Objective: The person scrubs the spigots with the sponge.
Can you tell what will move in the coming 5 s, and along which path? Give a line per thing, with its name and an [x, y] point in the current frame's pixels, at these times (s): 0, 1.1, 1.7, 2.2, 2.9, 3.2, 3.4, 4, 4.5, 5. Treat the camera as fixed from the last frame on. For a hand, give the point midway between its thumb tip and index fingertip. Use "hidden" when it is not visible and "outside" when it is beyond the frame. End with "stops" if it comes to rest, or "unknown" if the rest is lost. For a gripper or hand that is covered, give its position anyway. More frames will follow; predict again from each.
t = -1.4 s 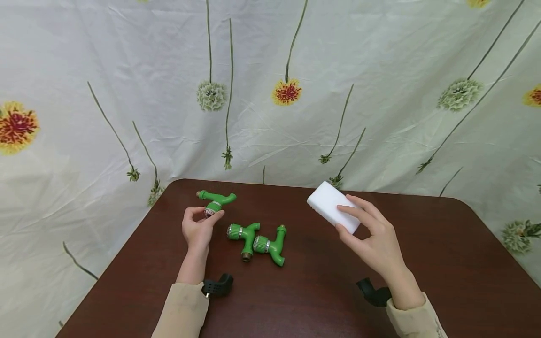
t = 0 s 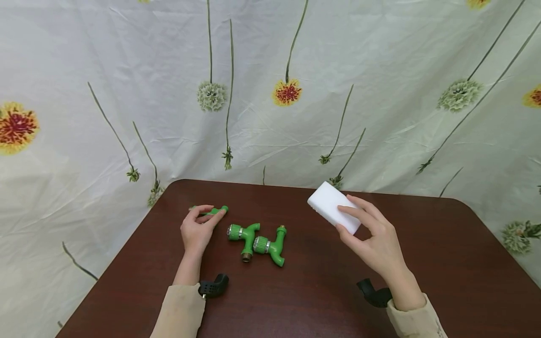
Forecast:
green spigot: [245, 236] [245, 234] [264, 210] [290, 217] [290, 224] [290, 225] [291, 224] [302, 218] [292, 228] [305, 219]
white sponge: [335, 207] [334, 208] [331, 209] [322, 213] [310, 220] [309, 219] [311, 219] [341, 200] [312, 221] [345, 202]
left hand: [207, 208] [225, 230] [239, 210] [266, 216] [279, 221] [279, 220] [279, 220] [278, 219] [283, 223] [280, 220]
right hand: [328, 219] [328, 219] [325, 220] [316, 224] [304, 230] [303, 231] [305, 229] [332, 212] [307, 231] [335, 212]

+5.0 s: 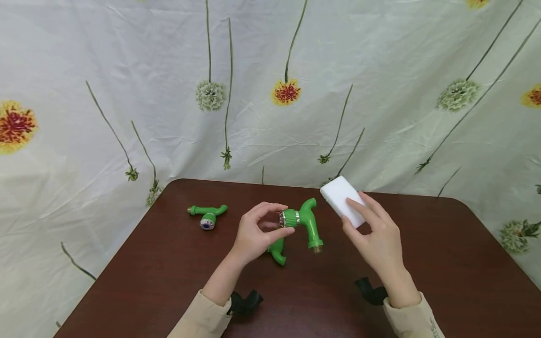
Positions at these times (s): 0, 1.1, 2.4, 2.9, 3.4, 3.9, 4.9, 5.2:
green spigot: [303, 219] [295, 210] [291, 205] [290, 207] [289, 207] [286, 205] [295, 210] [295, 210]
white sponge: [344, 202] [349, 200] [330, 212] [326, 212] [333, 207] [336, 207] stops
left hand: [279, 219] [269, 211] [264, 212] [271, 212] stops
right hand: [334, 211] [340, 209] [323, 219] [318, 223] [324, 217] [329, 218] stops

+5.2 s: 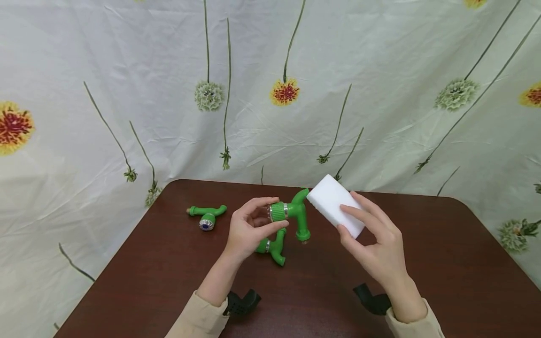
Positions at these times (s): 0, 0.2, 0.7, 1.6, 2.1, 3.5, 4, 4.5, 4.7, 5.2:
green spigot: [294, 210] [295, 216] [292, 216] [288, 228] [297, 224] [296, 225] [297, 224] [296, 223] stops
white sponge: [336, 206] [331, 208] [327, 209] [307, 221] [325, 210] [318, 215] [327, 209] [325, 209] [320, 212] [315, 215]
left hand: [271, 212] [274, 216] [273, 215] [280, 223] [283, 225] [284, 227] [284, 226] stops
right hand: [331, 220] [326, 221] [319, 222] [302, 232] [318, 220] [311, 225] [319, 219] [317, 220] [313, 224] [309, 228]

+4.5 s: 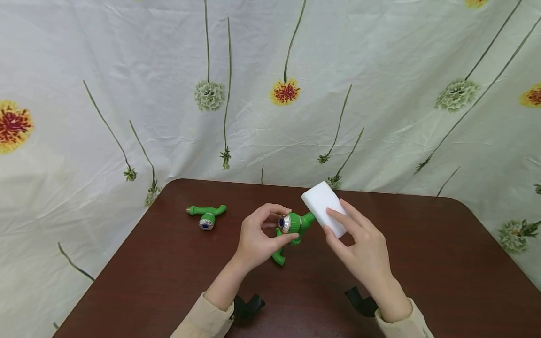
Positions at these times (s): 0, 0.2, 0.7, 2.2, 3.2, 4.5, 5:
white sponge: [325, 209] [320, 212] [315, 215] [318, 217] [318, 215] [317, 216] [321, 214]
right hand: [317, 220] [313, 224] [309, 228] [311, 227] [312, 227] [309, 228] [314, 225]

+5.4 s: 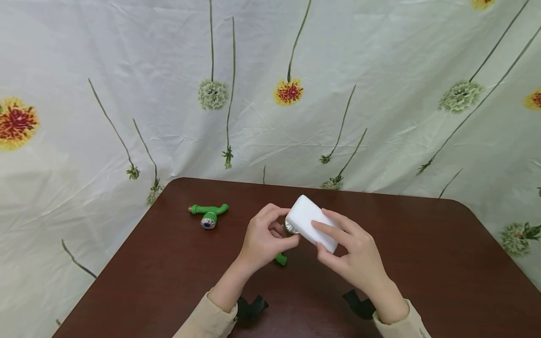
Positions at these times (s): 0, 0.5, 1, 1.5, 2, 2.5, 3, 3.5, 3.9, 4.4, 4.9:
green spigot: [290, 227] [292, 229] [293, 227] [293, 228] [292, 225] [291, 226] [292, 226] [291, 226] [295, 231] [287, 229] [308, 226]
white sponge: [313, 223] [314, 222] [320, 222] [323, 221] [321, 219] [320, 219] [321, 219] [320, 219] [317, 221] [313, 226] [337, 206]
right hand: [308, 234] [309, 232] [315, 231] [317, 231] [316, 229] [315, 229] [315, 229] [314, 230] [312, 231] [307, 236] [330, 218]

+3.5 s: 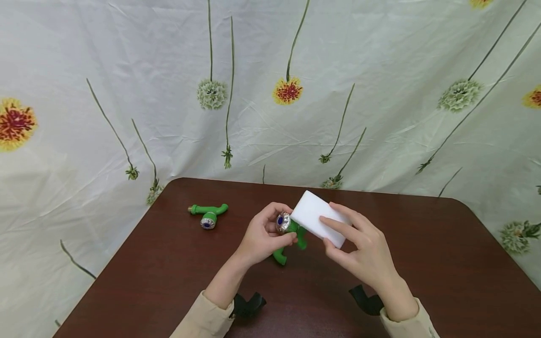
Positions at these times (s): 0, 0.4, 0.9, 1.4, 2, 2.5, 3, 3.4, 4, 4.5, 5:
green spigot: [291, 225] [295, 231] [287, 228] [307, 225] [319, 203] [313, 231] [300, 232] [306, 232] [306, 223] [311, 229] [308, 233]
white sponge: [320, 219] [317, 221] [312, 225] [336, 205] [314, 228] [341, 204] [324, 223] [327, 218] [332, 210] [332, 210] [329, 216]
left hand: [284, 225] [283, 227] [282, 228] [286, 226] [287, 230] [288, 230] [285, 226] [285, 228] [282, 223] [289, 231] [291, 234]
right hand: [314, 229] [312, 230] [307, 235] [329, 217] [310, 238] [335, 215] [322, 233] [322, 229] [324, 225] [325, 228] [324, 231]

